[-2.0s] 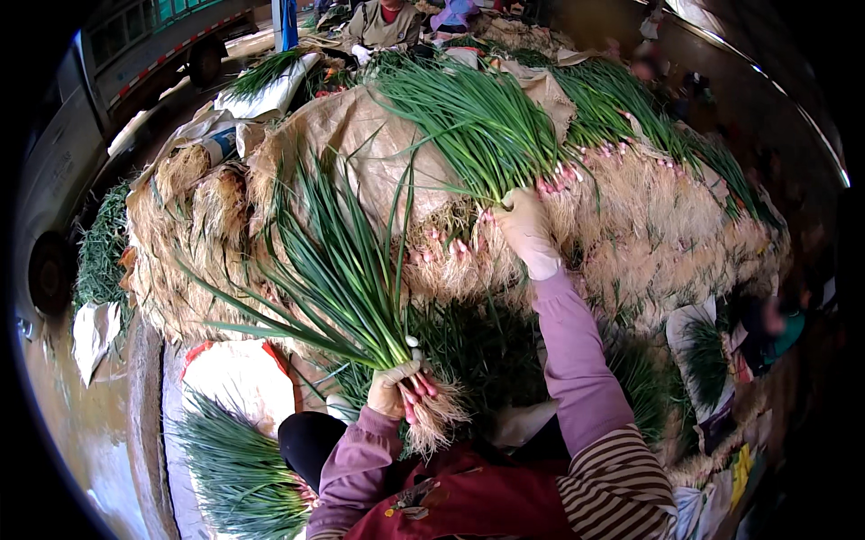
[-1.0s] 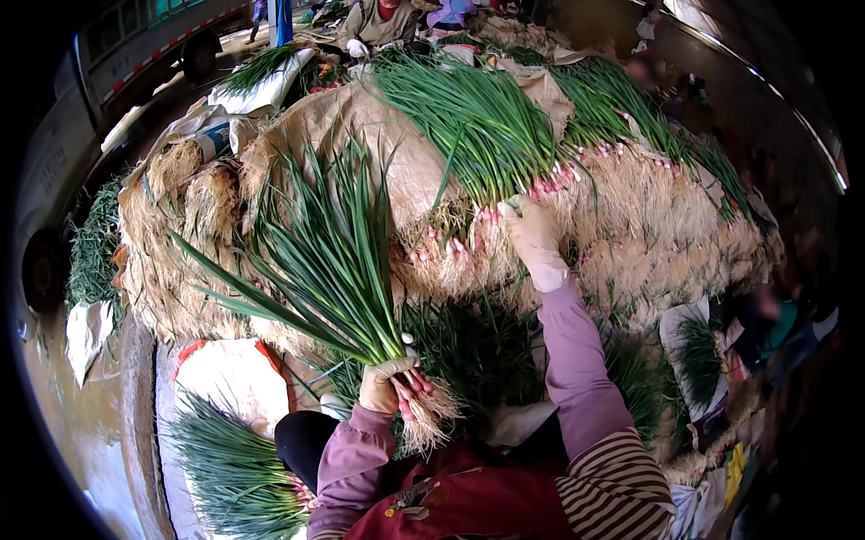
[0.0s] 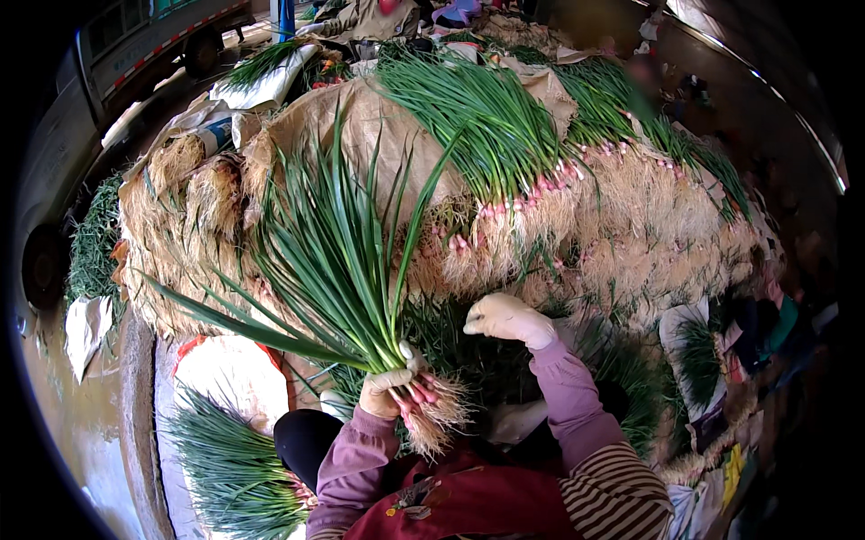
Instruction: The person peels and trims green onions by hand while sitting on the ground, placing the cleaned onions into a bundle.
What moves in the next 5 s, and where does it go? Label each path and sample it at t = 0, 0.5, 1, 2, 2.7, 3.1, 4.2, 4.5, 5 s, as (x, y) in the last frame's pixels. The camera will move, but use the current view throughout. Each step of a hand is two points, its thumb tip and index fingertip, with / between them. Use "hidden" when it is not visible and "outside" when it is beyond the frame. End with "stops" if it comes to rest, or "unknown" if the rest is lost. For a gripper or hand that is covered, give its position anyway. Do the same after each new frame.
bunch of green onions: (354, 310) (363, 297) (365, 299) (373, 292) (358, 291) (374, 297) (368, 296) (391, 301) (390, 300)
green onion: hidden hidden hidden hidden (478, 174) (440, 268) hidden hidden hidden
green onion: hidden hidden hidden hidden hidden hidden (482, 177) (447, 277) (452, 263)
left hand: (409, 372)/(410, 353) (422, 359)/(424, 338) (415, 365)/(418, 353) (419, 354)/(434, 354) (413, 355)/(418, 346) (423, 352)/(437, 341) (416, 359)/(422, 341) (427, 360)/(442, 349) (429, 359)/(442, 362)
right hand: (467, 309)/(468, 302) (471, 234)/(480, 237) (443, 301)/(448, 300) (426, 329)/(432, 328) (493, 226)/(500, 225) (453, 365)/(450, 363) (495, 227)/(503, 228) (460, 367)/(462, 376) (440, 326)/(439, 335)

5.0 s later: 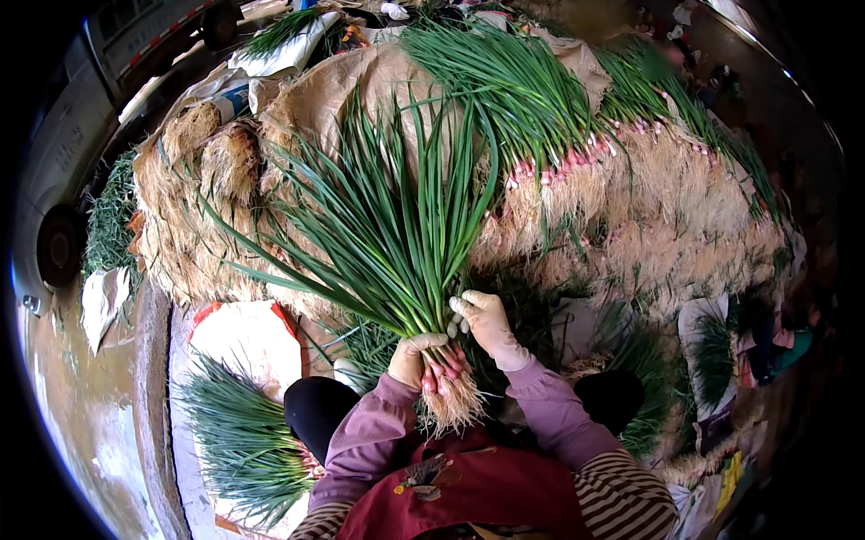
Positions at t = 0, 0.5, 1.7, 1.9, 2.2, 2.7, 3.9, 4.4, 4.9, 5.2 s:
bunch of green onions: (403, 273) (404, 278) (378, 266) (369, 269) (374, 272) (377, 278) (374, 277) (380, 265) (380, 272) (374, 276)
green onion: hidden hidden (556, 96) (524, 118) (437, 228) (422, 265) hidden hidden hidden hidden
green onion: hidden hidden hidden hidden hidden hidden hidden hidden (560, 118) (461, 200)
left hand: (440, 335)/(454, 338) (444, 344)/(460, 345) (428, 337)/(434, 329) (422, 338)/(431, 321) (434, 338)/(450, 320) (430, 336)/(444, 324) (427, 338)/(439, 309) (430, 333)/(445, 336) (432, 341)/(437, 320) (434, 337)/(446, 312)
right hand: (453, 301)/(452, 310) (463, 295)/(455, 300) (564, 134)/(575, 133) (540, 159)/(549, 166) (454, 291)/(461, 294) (465, 294)/(469, 307) (476, 316)/(478, 306) (444, 308)/(451, 310) (563, 152)/(571, 154) (491, 245)/(497, 250)

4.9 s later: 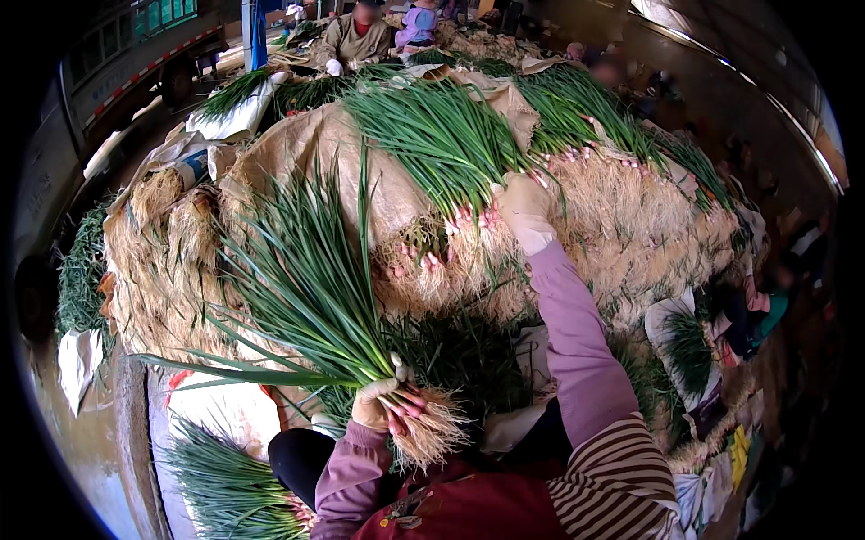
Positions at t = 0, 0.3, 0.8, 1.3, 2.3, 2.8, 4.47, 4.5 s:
green onion: (487, 162) (403, 252) hidden hidden hidden hidden hidden hidden
left hand: (394, 383)/(396, 365) (396, 380)/(404, 356) (400, 380)/(414, 376) (391, 389)/(394, 366) (395, 385)/(404, 381) (382, 381)/(398, 356) (385, 382)/(402, 376) (389, 380)/(406, 372)
right hand: (492, 194)/(501, 194) (436, 290)/(442, 293) (421, 336)/(421, 338) (509, 215)/(523, 207) (413, 337)/(426, 343) (457, 203)/(464, 208) (492, 304)/(495, 294) (519, 268)/(523, 257)

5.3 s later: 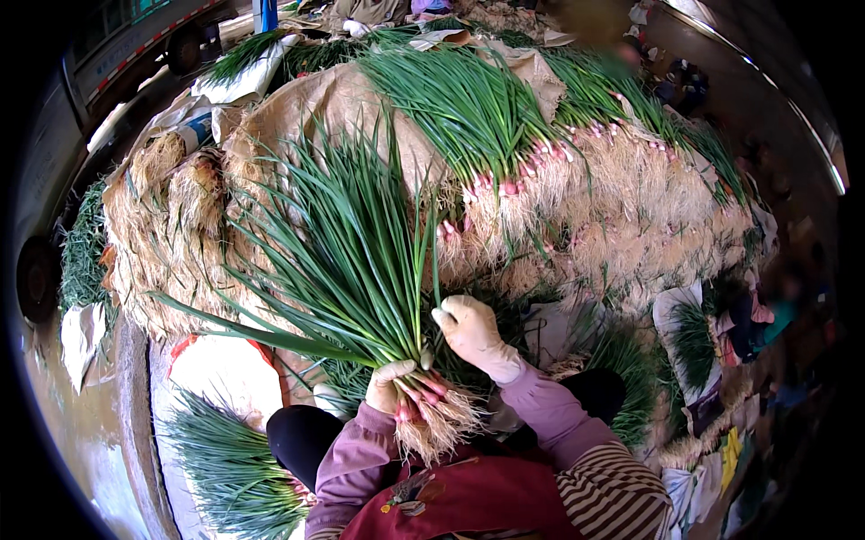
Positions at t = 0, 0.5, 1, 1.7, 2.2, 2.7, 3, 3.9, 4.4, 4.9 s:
bunch of green onions: (368, 300) (356, 295) (361, 296) (355, 298) (366, 298) (361, 296) (361, 298) (349, 300) (370, 305) (373, 296)
green onion: hidden hidden hidden (475, 211) (417, 270) hidden hidden hidden hidden hidden
green onion: hidden hidden hidden hidden hidden (516, 137) (451, 203) hidden hidden hidden
left hand: (410, 361)/(429, 364) (396, 360)/(416, 336) (405, 355)/(429, 358) (397, 362)/(420, 339) (402, 352)/(432, 352) (402, 361)/(420, 332) (400, 359)/(427, 341) (398, 356)/(424, 335) (431, 348)/(457, 362) (412, 356)/(436, 352)
right hand: (439, 313)/(446, 310) (489, 219)/(500, 217) (431, 328)/(438, 329) (477, 281)/(478, 283) (429, 324)/(437, 321) (527, 172)/(533, 176) (475, 283)/(481, 284) (503, 191)/(513, 195) (471, 309)/(475, 314) (453, 305)/(457, 309)

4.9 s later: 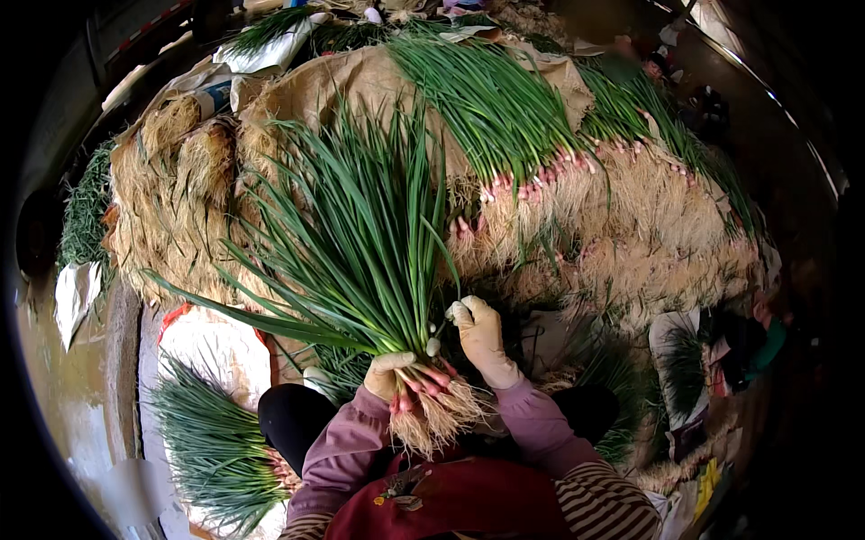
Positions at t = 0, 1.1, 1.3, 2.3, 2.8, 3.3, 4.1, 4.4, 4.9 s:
bunch of green onions: (373, 290) (368, 291) (371, 295) (363, 302) (383, 295) (378, 300) (370, 308) (366, 302) (344, 298)
green onion: hidden hidden hidden (460, 252) (461, 292) (467, 298) hidden hidden hidden
left hand: (408, 355)/(432, 352) (395, 353)/(426, 356) (394, 356)/(425, 357) (386, 366)/(422, 353) (418, 358)/(441, 360) (405, 360)/(434, 356) (384, 368)/(421, 346) (374, 369)/(418, 375) (381, 372)/(414, 339)
right hand: (454, 307)/(456, 311) (431, 319)/(430, 341) (431, 299)/(428, 299) (465, 281)/(460, 286) (453, 335)/(457, 337) (479, 324)/(474, 338) (506, 356)/(504, 305) (424, 361)/(425, 368) (503, 256)/(509, 240)

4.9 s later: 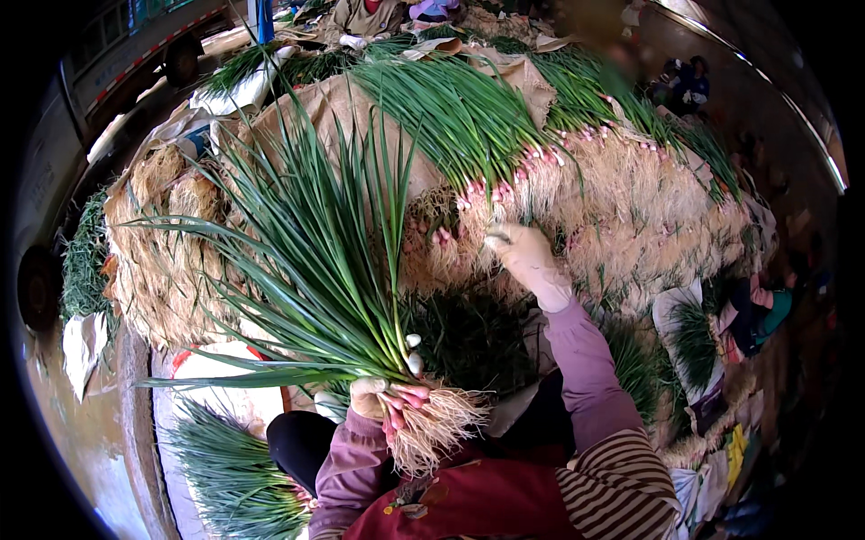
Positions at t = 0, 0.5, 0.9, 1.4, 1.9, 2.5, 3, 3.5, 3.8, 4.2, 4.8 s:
bunch of green onions: (341, 313) (356, 314) (364, 309) (360, 311) (358, 314) (346, 312) (353, 304) (361, 309) (365, 302) (350, 305) (358, 311)
green onion: hidden (430, 255) (410, 284) hidden hidden hidden hidden hidden hidden hidden hidden
green onion: hidden hidden hidden hidden hidden hidden hidden hidden hidden (467, 132) (405, 279)
left hand: (382, 379)/(412, 346) (395, 368)/(429, 362) (399, 364)/(436, 377) (392, 370)/(424, 358) (387, 376)/(419, 361) (377, 378)/(401, 342) (379, 369)/(404, 341) (392, 374)/(428, 368) (390, 372)/(425, 366) (388, 373)/(409, 344) (387, 372)/(424, 372)
right hand: (490, 256)/(494, 240) (451, 338)/(462, 335) (436, 331)/(444, 330) (423, 316)/(425, 324) (412, 319)/(410, 327) (470, 296)/(469, 286) (516, 173)/(520, 171) (432, 323)/(441, 318) (425, 316)/(432, 320) (470, 171)/(477, 168) (420, 321)/(428, 323)

